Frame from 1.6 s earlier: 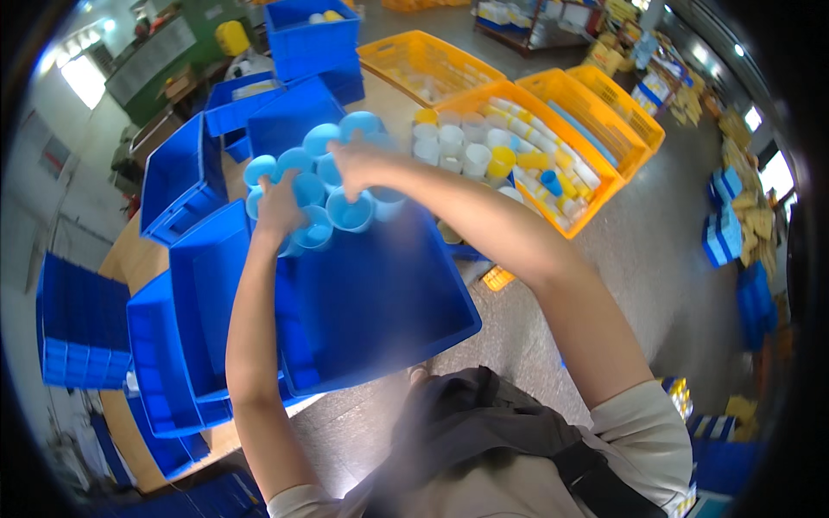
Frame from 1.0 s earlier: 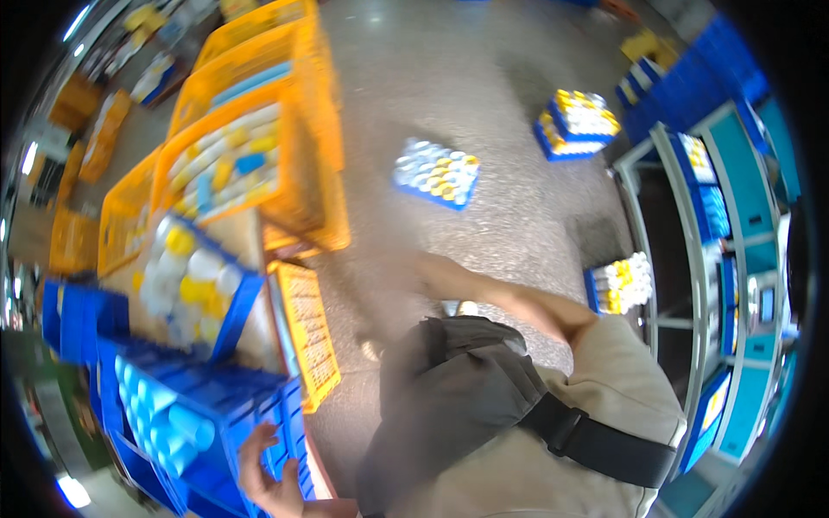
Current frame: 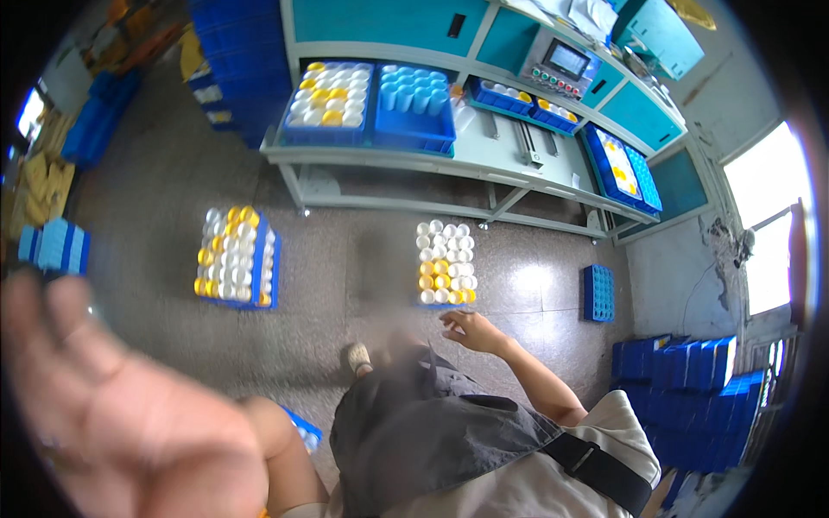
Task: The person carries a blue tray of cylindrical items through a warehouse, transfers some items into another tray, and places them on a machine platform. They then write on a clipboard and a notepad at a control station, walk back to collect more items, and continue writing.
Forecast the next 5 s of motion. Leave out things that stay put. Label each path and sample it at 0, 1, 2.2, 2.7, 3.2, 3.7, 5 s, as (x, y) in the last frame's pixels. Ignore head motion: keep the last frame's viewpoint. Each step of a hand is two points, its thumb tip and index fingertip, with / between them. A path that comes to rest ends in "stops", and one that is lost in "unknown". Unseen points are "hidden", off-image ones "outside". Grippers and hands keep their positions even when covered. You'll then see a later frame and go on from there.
blue tray of light blue cups: (414, 109) (416, 113) (184, 299) (97, 414) (74, 443) hidden hidden
right hand: (446, 333)/(446, 318) (439, 88)/(441, 85) (216, 202)/(231, 195) (84, 348)/(86, 334) (55, 392)/(53, 382) unknown

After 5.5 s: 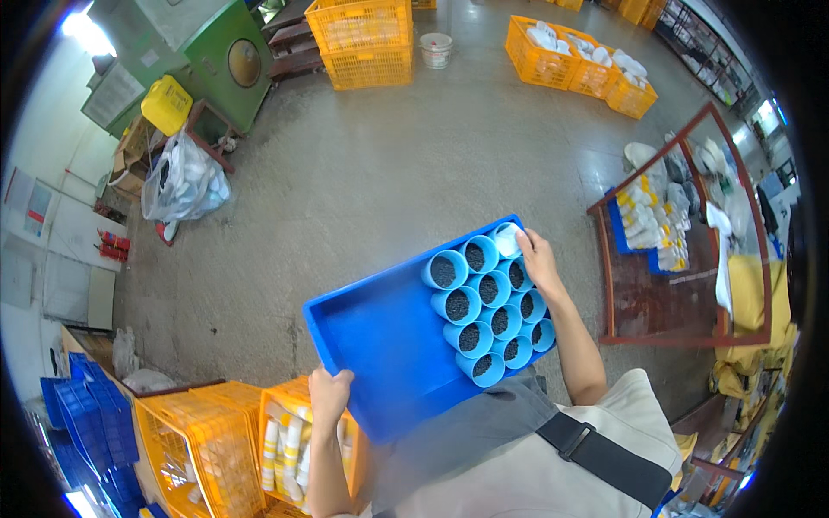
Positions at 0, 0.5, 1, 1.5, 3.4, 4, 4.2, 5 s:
blue tray of light blue cups: (427, 326) (351, 115) (424, 20) outside outside outside outside outside
left hand: (345, 373)/(346, 374) (283, 141)/(277, 144) (375, 19)/(373, 22) outside outside outside outside outside
right hand: (519, 232)/(517, 231) (429, 77)/(432, 86) (483, 17)/(488, 26) outside/(535, 2) outside outside outside outside

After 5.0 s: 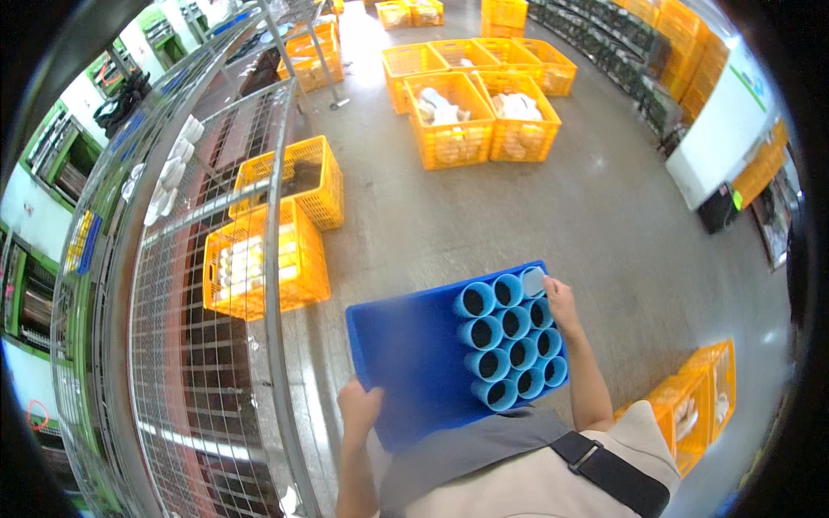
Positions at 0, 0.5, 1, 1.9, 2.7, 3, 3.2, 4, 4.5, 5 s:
blue tray of light blue cups: (453, 352) (412, 142) (372, 67) (293, 52) (231, 58) (218, 56) (209, 52) (166, 76) (151, 90) (166, 93)
left hand: (376, 388)/(367, 384) (355, 141)/(351, 144) (334, 70)/(331, 75) (277, 55)/(275, 60) (217, 61)/(215, 66) (205, 57)/(203, 62) (197, 53)/(195, 57) (161, 75)/(160, 78) (151, 84)/(151, 87) (161, 72)/(161, 78)
right hand: (547, 276)/(544, 289) (487, 125)/(482, 137) (419, 51)/(419, 60) (309, 41)/(312, 45) (240, 48)/(242, 52) (227, 52)/(229, 54) (214, 51)/(217, 55) (167, 76)/(172, 78) (149, 96)/(154, 98) (164, 107)/(166, 107)

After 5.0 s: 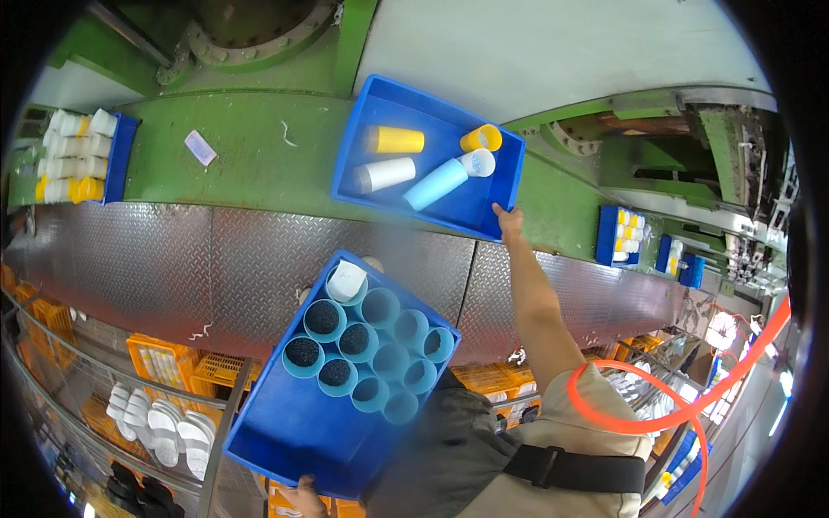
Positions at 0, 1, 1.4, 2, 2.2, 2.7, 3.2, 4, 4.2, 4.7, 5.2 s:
blue tray of light blue cups: (343, 378) (342, 377) (342, 375) (342, 372) (339, 373) (340, 369) (334, 368) (250, 353) (222, 323) (264, 208) (305, 197)
blue bin with yellow, white and blue cup stacks: (430, 158) (539, 225) (464, 173) (433, 148) (429, 155) (429, 155) (429, 155) (436, 146) (451, 164) (488, 199) (507, 217)
blue bin with white cup stacks: (407, 236) (407, 236) (407, 236) hidden hidden hidden hidden hidden hidden (408, 198) (446, 207)
pair of yellow and white cups: (481, 150) (481, 150) (481, 150) (481, 150) (476, 143) (466, 252) (435, 304) (472, 171) stops
left hand: (308, 477)/(287, 463) (298, 470)/(292, 463) (302, 472)/(293, 465) (313, 472)/(297, 462) (314, 474)/(298, 466) (313, 467)/(309, 469) (312, 464)/(307, 462) (239, 460)/(228, 452) (203, 435)/(195, 430) (196, 300)/(193, 292) (221, 249)/(221, 243)
right hand: (493, 205)/(500, 204) (573, 289)/(574, 286) (517, 231)/(518, 228) (499, 175)/(520, 167) (481, 152)/(487, 134) (502, 238)/(493, 232) (453, 306)/(441, 295) (431, 201)/(424, 199) (455, 215)/(453, 213) (506, 241)/(504, 241) (519, 262)/(520, 258)

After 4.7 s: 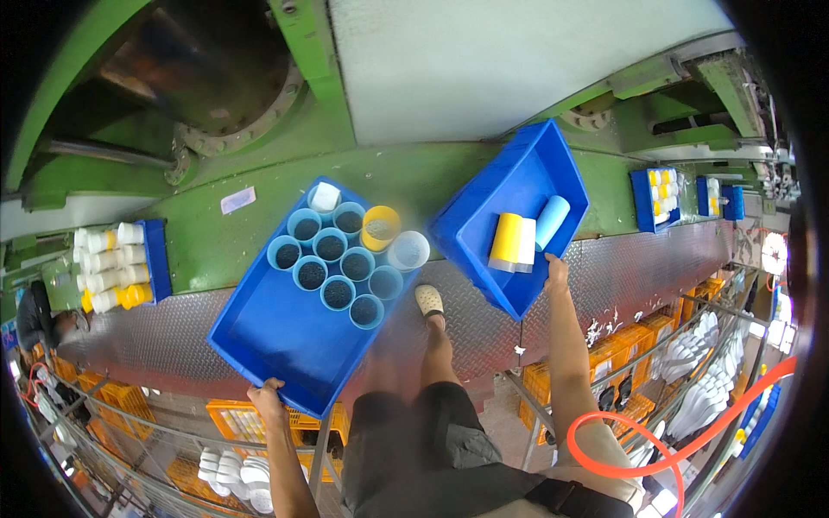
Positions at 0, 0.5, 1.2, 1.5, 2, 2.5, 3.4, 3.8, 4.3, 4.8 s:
blue tray of light blue cups: (315, 298) (349, 275) (399, 207) (403, 193) (413, 196) (413, 196) (413, 196) (413, 196) hidden hidden
blue bin with yellow, white and blue cup stacks: (518, 220) (540, 232) (567, 259) (569, 261) (572, 267) (579, 274) (444, 448) outside outside outside
blue bin with white cup stacks: (444, 234) (480, 234) (507, 263) (505, 262) (510, 273) (527, 289) (428, 399) hidden hidden hidden
left hand: (277, 384)/(273, 378) (287, 336)/(285, 330) (325, 248)/(323, 244) (330, 222)/(329, 218) (382, 222)/(371, 215) (540, 260)/(531, 255) (448, 517)/(441, 494) outside outside outside/(488, 516)
right hand: (545, 253)/(543, 252) (562, 269)/(562, 263) (576, 298)/(571, 299) (575, 301)/(570, 302) (581, 307)/(576, 310) (585, 312)/(581, 312) (520, 379)/(510, 367) outside/(393, 517) outside outside

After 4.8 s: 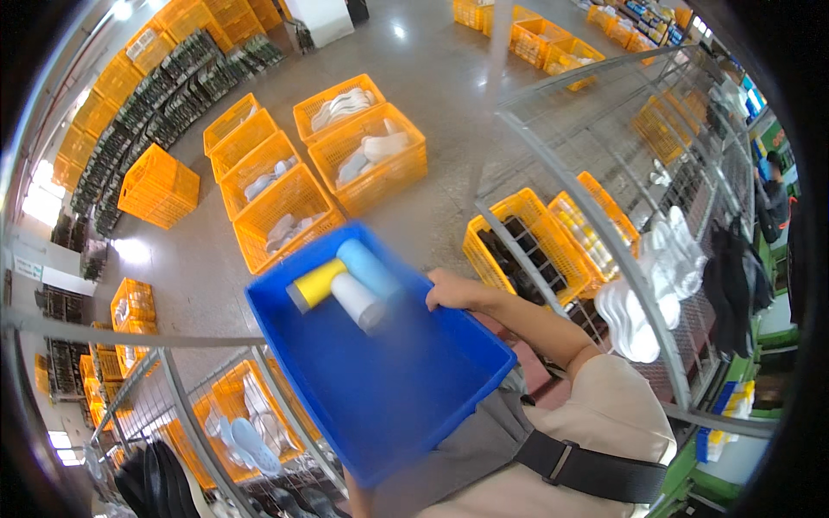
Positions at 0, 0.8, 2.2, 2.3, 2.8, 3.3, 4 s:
blue bin with yellow, white and blue cup stacks: (376, 350) (451, 106) (603, 71) (609, 70) (634, 55) (652, 54) (667, 50)
blue bin with white cup stacks: hidden (307, 179) (555, 44) (563, 45) (590, 35) (618, 35) (641, 33)
left hand: (364, 449)/(365, 444) (303, 204)/(300, 207) (536, 22)/(533, 23) (545, 23)/(543, 23) (579, 20)/(575, 20) (608, 20)/(607, 20) (635, 22)/(633, 21)
right hand: (431, 304)/(425, 299) (475, 116)/(477, 113) (617, 74)/(619, 77) (623, 74)/(625, 77) (645, 59)/(645, 60) (662, 57)/(662, 59) (675, 53)/(675, 54)

